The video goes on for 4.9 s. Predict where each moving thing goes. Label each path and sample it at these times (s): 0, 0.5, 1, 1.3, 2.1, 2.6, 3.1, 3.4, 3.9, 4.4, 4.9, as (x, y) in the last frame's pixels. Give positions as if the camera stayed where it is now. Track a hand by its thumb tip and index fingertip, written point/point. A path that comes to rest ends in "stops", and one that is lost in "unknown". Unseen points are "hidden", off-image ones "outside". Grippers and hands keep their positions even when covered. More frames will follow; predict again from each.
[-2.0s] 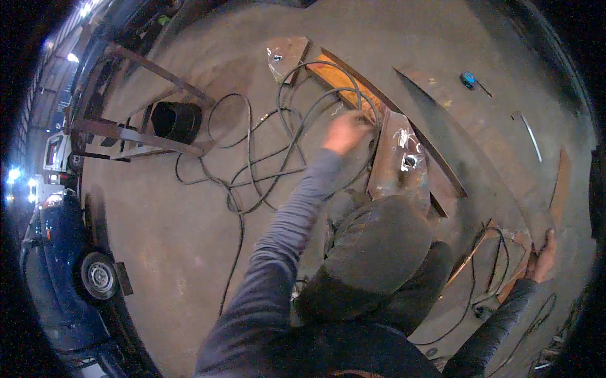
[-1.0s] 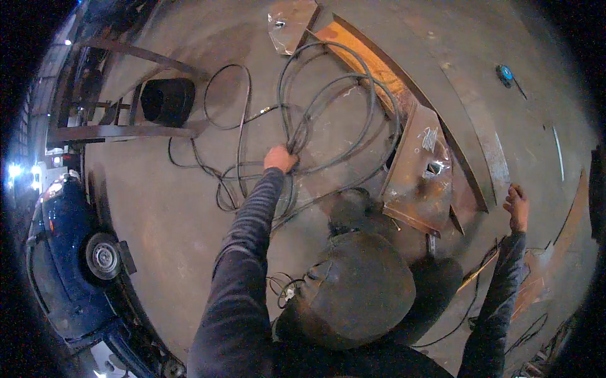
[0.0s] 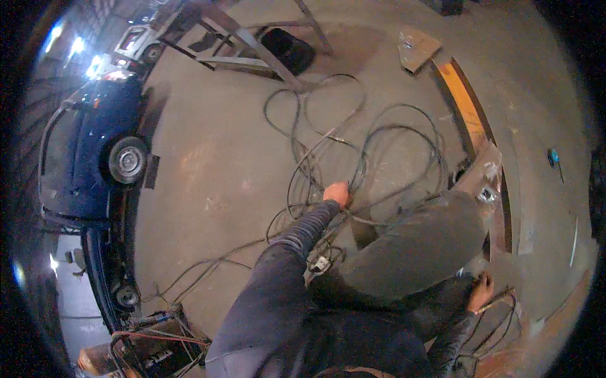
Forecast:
black cable bundle: (348, 175) (369, 183) (232, 175) (173, 160) (199, 172) stops
large rusty steel bracket plate: (483, 180) (483, 180) (483, 180) (483, 180) (483, 180) (483, 180) (483, 180) (483, 180) (483, 203) (497, 209) (505, 217)
left hand: (350, 192)/(346, 186) (379, 203)/(374, 194) (187, 168)/(183, 166) (119, 132)/(113, 133) (469, 184)/(475, 182) (490, 187)/(498, 180) (496, 176)/(506, 166) (500, 173)/(508, 165) (512, 154)/(515, 148) (517, 140)/(517, 132) (521, 140)/(523, 132)
right hand: (485, 275)/(485, 273) (482, 275)/(484, 273) (479, 273)/(477, 273) (481, 274)/(482, 273) (460, 270)/(464, 266) (441, 224)/(443, 217) (429, 225)/(432, 218) (425, 230)/(428, 222) (443, 191)/(447, 199) (503, 198)/(500, 203) (514, 200)/(515, 209)

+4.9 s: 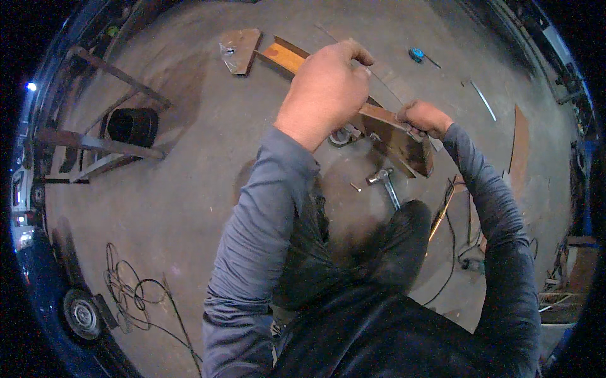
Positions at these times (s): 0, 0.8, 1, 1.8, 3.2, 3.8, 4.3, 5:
large rusty steel bracket plate: (398, 137) (377, 122) (370, 119) (372, 117) (380, 122) (384, 124) (383, 127) (376, 108)
left hand: (359, 68)/(359, 59) (349, 69)/(349, 60) (343, 68)/(344, 59) (352, 67)/(353, 56) (361, 63)/(362, 56) (363, 73)/(362, 61) stops
right hand: (397, 118)/(403, 123) (349, 91)/(349, 91) (349, 89)/(348, 87) (383, 117)/(378, 92) (352, 99)/(350, 93) (377, 111)/(366, 101) (382, 119)/(369, 104) (349, 83)/(345, 75)

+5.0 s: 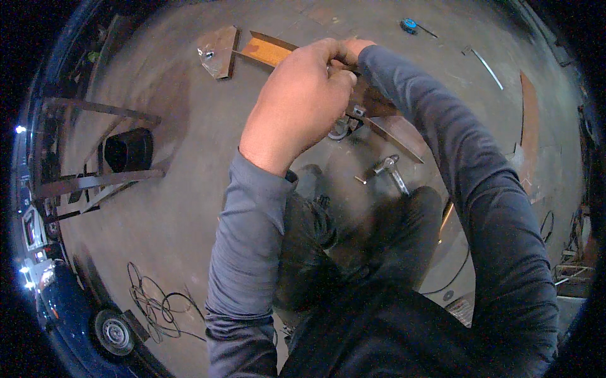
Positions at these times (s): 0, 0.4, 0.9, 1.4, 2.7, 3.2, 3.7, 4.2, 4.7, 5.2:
large rusty steel bracket plate: (372, 97) (371, 105) (366, 102) (361, 97) (406, 116) stops
brass cutting torch: (446, 215) (446, 215) (446, 215) hidden (443, 202) (438, 210) (447, 212) (490, 224) (511, 208) (512, 207)
green lighter: hidden hidden hidden hidden (330, 168) (370, 179) (406, 156) (430, 200) (460, 253) (462, 264)
metal ring clamp: (339, 128) (339, 128) (340, 124) (354, 129) (362, 135) stops
left hand: (345, 77)/(342, 59) (329, 75)/(328, 61) (335, 126)/(325, 126) (349, 138)/(337, 130) (332, 150)/(334, 157) (406, 151)/(405, 137) (423, 165)/(420, 145) (440, 213)/(440, 193) (465, 265)/(481, 246) (461, 270)/(479, 258)
right hand: (338, 72)/(333, 63) (370, 88)/(359, 79) (364, 82)/(359, 76) (360, 81)/(353, 75) (427, 230)/(438, 225) (415, 237)/(427, 241) (425, 240)/(427, 236) (458, 257)/(462, 242) (497, 271)/(488, 256) (482, 267)/(484, 253)

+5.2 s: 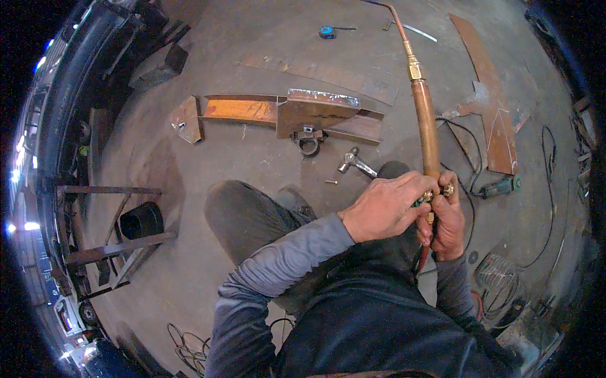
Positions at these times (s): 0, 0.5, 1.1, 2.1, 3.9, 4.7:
brass cutting torch: (425, 118) (430, 116) (419, 139) (429, 130) (455, 138) (455, 139)
green lighter: (418, 201) (391, 159) (297, 60) (402, 185) hidden hidden
left hand: (421, 209)/(432, 188) (397, 166)/(401, 143) (305, 64)/(293, 49) (414, 190)/(413, 168) (451, 216)/(450, 202) (451, 214)/(449, 200)
right hand: (440, 195)/(442, 182) (433, 189)/(442, 173) (431, 233)/(443, 206) (457, 207)/(448, 193) (470, 213)/(465, 206) (468, 212)/(463, 208)

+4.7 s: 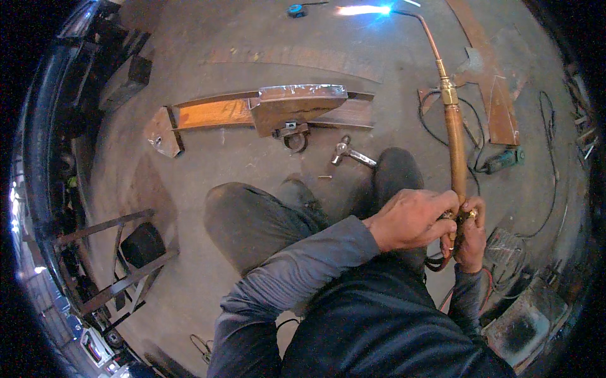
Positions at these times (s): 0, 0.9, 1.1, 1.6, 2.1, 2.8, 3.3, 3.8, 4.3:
brass cutting torch: (455, 137) (416, 168) (414, 173) stops
left hand: (451, 227)/(449, 211) (420, 148)/(412, 147) (416, 153)/(408, 154) (408, 153)/(405, 156) stops
right hand: (469, 218)/(464, 208) (439, 238)/(444, 220) (444, 235)/(448, 220) (436, 235)/(448, 222) stops

